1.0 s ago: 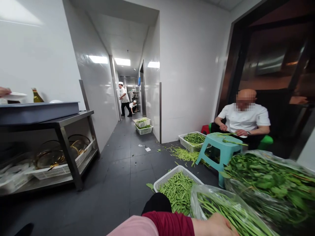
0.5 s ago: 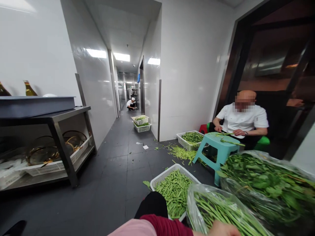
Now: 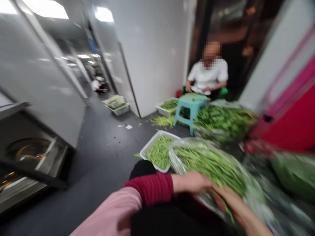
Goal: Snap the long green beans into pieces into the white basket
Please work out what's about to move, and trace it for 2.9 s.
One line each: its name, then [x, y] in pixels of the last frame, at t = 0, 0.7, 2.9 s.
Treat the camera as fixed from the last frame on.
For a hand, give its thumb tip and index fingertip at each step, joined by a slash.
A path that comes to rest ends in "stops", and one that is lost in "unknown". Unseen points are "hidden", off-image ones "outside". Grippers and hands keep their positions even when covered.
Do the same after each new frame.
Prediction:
handful of long green beans: hidden [237, 182] [231, 199]
left hand: [209, 188]/[211, 189] [202, 172]/[202, 170] [214, 180]/[217, 183]

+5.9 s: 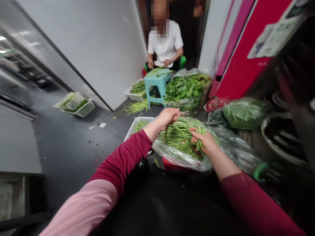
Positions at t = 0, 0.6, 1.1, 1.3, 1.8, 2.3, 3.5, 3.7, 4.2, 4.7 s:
handful of long green beans: [198, 141] [194, 136] [197, 138] [194, 143] hidden hidden [200, 141] [194, 143] [202, 147] [201, 145]
single long green bean: hidden hidden hidden hidden hidden hidden hidden hidden [177, 114] [196, 130]
left hand: [182, 109]/[181, 116] [187, 110]/[190, 117] [180, 114]/[180, 118] [171, 106]/[172, 112] [172, 121]/[173, 125] [176, 124]/[175, 130] [186, 125]/[182, 130] [188, 128]/[184, 132] [186, 118]/[180, 122] [189, 130]/[189, 138]
right hand: [192, 134]/[191, 132] [186, 135]/[185, 137] [187, 135]/[186, 134] [185, 137]/[184, 137] unknown

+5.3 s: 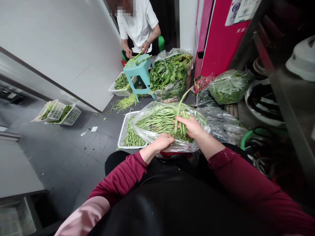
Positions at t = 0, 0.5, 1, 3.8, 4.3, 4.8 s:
handful of long green beans: [184, 125] [181, 128] [188, 120] hidden hidden hidden
left hand: [175, 138]/[171, 143] [163, 105]/[164, 110] [175, 125]/[172, 130] [157, 132]/[159, 133] unknown
right hand: [176, 118]/[178, 119] [176, 124]/[177, 126] unknown

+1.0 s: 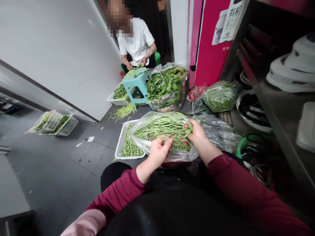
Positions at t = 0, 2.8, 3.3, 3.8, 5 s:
large bundle of long green beans: [162, 128] [162, 128] [162, 128] [162, 128] [172, 134]
left hand: [172, 135]/[169, 140] [155, 141]/[158, 141] unknown

